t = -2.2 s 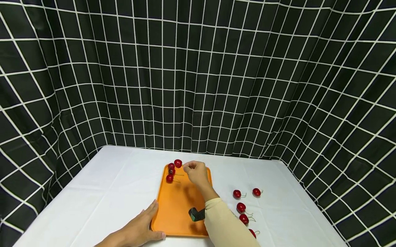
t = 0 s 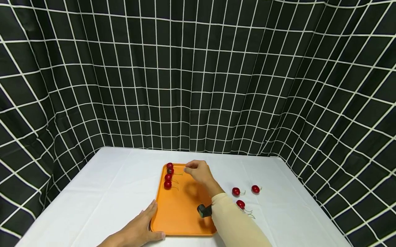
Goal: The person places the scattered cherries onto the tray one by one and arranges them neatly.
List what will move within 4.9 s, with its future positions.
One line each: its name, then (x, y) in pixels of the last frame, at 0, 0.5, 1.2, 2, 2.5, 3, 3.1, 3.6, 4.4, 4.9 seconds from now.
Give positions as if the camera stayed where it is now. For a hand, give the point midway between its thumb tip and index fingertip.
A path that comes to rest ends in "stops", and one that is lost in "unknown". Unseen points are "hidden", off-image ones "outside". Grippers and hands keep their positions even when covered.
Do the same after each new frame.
red cherry: (255, 189) (255, 189) (255, 189) (255, 189) (256, 188) (253, 176) (250, 172) (216, 159) (171, 175) (165, 186)
right hand: (188, 169) (213, 153) (262, 165) (263, 188) (263, 189) (261, 178) (258, 174) (226, 162) (181, 177) (175, 185)

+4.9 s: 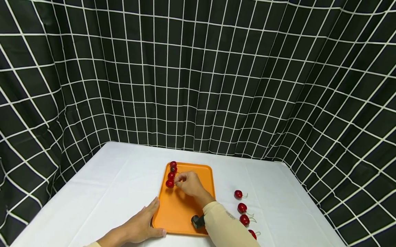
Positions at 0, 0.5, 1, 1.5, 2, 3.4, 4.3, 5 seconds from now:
dark red cherry: (252, 235) (252, 235) (252, 235) (252, 235) (252, 235) (252, 235) (251, 234) (248, 227)
right hand: (179, 184) (179, 189) (180, 188) (193, 169) (229, 159) (260, 231) (261, 236) (257, 229)

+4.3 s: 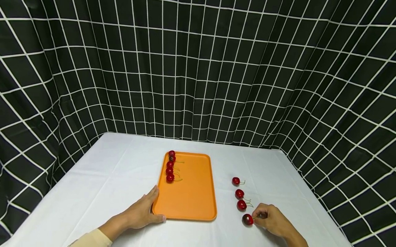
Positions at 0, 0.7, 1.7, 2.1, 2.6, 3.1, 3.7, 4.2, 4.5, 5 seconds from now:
dark red cherry: (247, 220) (245, 214) (189, 174) (172, 180) (166, 185) stops
right hand: (257, 221) (254, 215) (198, 178) (181, 183) (175, 187) (175, 186) (182, 182) (202, 166) (221, 166) (250, 184)

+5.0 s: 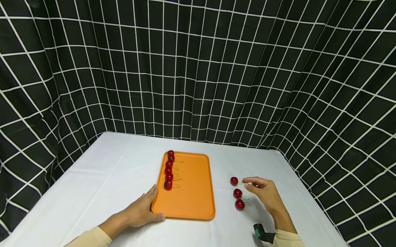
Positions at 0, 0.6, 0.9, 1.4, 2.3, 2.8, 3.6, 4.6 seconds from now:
red cherry: (239, 204) (239, 204) (239, 204) (239, 203) (214, 170) (182, 175) (166, 188) (165, 193)
right hand: (248, 183) (247, 201) (247, 204) (247, 203) (222, 172) (191, 175) (174, 189) (174, 192)

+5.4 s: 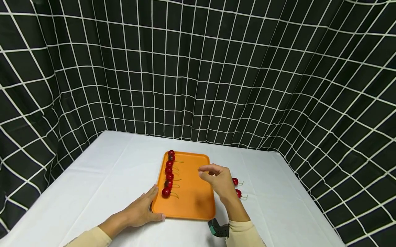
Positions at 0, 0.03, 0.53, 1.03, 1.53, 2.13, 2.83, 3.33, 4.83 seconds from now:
red cherry: (238, 193) (238, 193) (238, 193) (238, 193) (238, 193) (239, 193) (237, 181) (221, 175) (165, 202)
right hand: (203, 171) (204, 171) (243, 169) (253, 185) (249, 195) (248, 199) (246, 187) (232, 181) (174, 202)

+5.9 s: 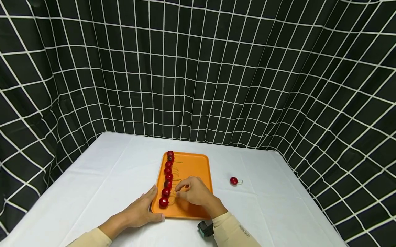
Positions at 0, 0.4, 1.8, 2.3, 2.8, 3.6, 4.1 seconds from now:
red cherry: (233, 181) (233, 181) (233, 181) (235, 178) (229, 167) (186, 173) (164, 193)
right hand: (180, 193) (208, 170) (243, 183) (244, 181) (238, 170) (198, 175) (176, 194)

